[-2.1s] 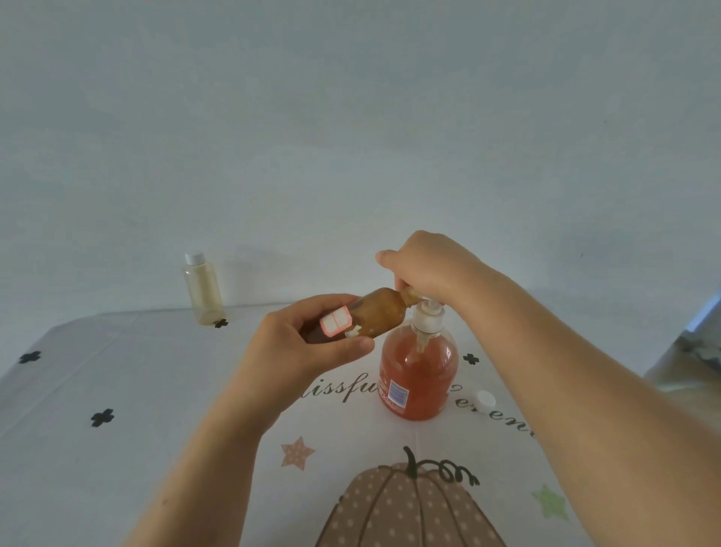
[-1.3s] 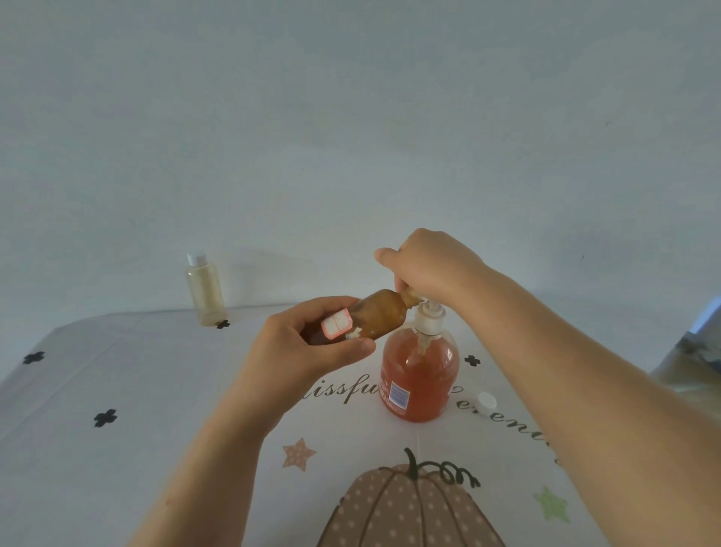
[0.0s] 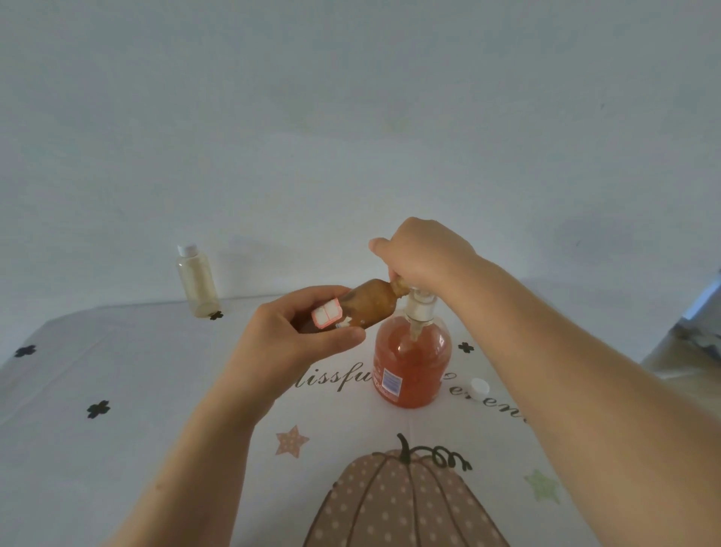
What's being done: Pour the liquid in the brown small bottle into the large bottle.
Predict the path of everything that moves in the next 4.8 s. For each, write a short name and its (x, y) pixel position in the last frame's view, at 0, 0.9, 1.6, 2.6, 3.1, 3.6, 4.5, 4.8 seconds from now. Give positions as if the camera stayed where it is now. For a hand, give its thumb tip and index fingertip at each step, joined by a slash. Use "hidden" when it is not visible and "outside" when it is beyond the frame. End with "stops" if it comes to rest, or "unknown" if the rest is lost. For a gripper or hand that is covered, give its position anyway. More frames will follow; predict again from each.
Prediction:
right hand: (383, 240)/(395, 272) (379, 238)/(395, 270) (379, 246)/(390, 275) (382, 237)/(393, 268) (381, 245)/(390, 272) (380, 242)/(391, 269) (385, 224)/(386, 263) (379, 227)/(384, 261)

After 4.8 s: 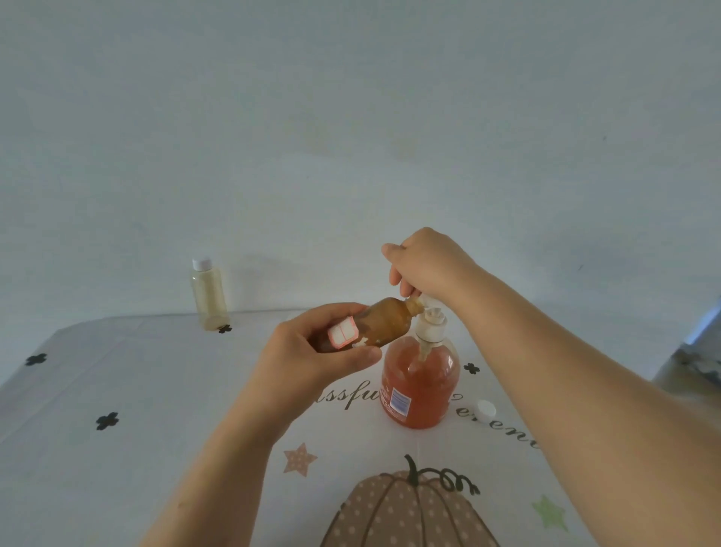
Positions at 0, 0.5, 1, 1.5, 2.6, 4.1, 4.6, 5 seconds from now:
right hand: (391, 247)/(394, 281) (405, 261)/(405, 286) (402, 245)/(407, 281) (410, 231)/(404, 269) (405, 271)/(404, 294) (419, 291)/(408, 295) (417, 282)/(411, 288) (407, 279)/(404, 291)

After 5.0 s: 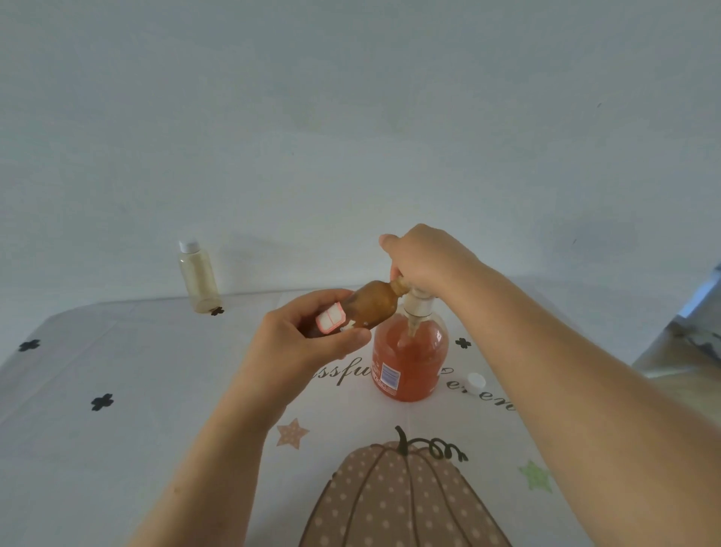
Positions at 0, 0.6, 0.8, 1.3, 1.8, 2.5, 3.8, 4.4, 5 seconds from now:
right hand: (396, 255)/(394, 268) (405, 274)/(391, 262) (399, 262)/(393, 265) (400, 251)/(392, 270) (389, 237)/(395, 269) (380, 247)/(393, 272) (392, 253)/(392, 275) (392, 244)/(396, 268) (394, 241)/(395, 271)

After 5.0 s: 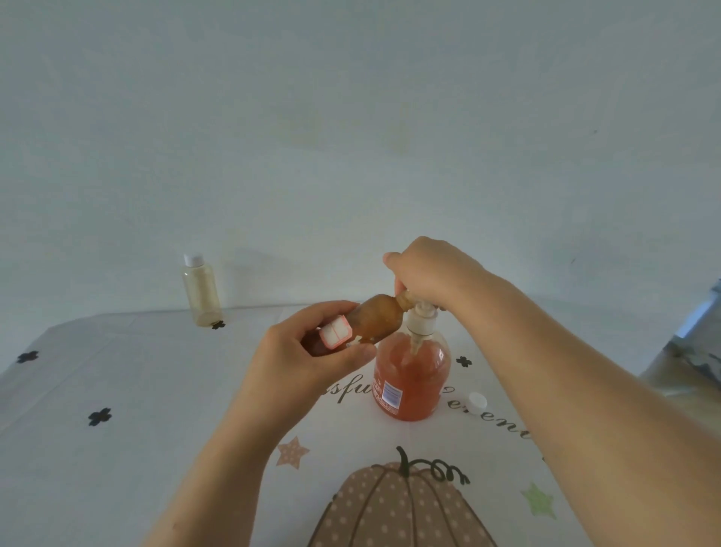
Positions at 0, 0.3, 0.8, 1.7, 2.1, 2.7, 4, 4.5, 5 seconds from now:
right hand: (397, 260)/(397, 288) (388, 251)/(395, 289) (390, 251)/(400, 289) (390, 250)/(397, 285) (389, 263)/(393, 291) (385, 261)/(393, 285) (400, 288)/(396, 293) (405, 276)/(398, 294) (399, 270)/(394, 293)

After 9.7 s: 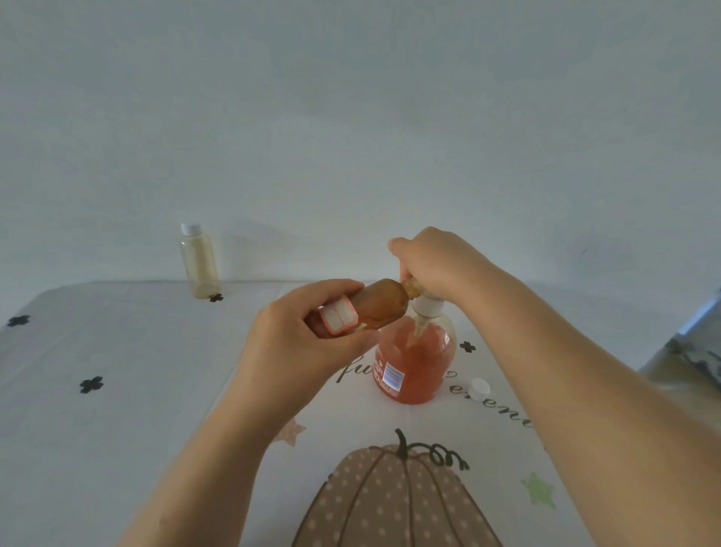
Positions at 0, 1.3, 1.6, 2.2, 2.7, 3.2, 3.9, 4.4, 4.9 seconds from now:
left hand: (378, 336)/(367, 292) (380, 336)/(372, 298) (373, 337)/(369, 299) (386, 333)/(380, 299) (380, 336)/(377, 301) (386, 335)/(380, 299) (391, 332)/(384, 299) (378, 337)/(375, 297) (381, 334)/(373, 293)
right hand: (402, 249)/(401, 276) (407, 231)/(414, 266) (402, 241)/(404, 275) (398, 233)/(403, 271) (407, 249)/(402, 274) (400, 239)/(402, 272) (402, 237)/(401, 267) (403, 241)/(401, 270) (404, 243)/(404, 269)

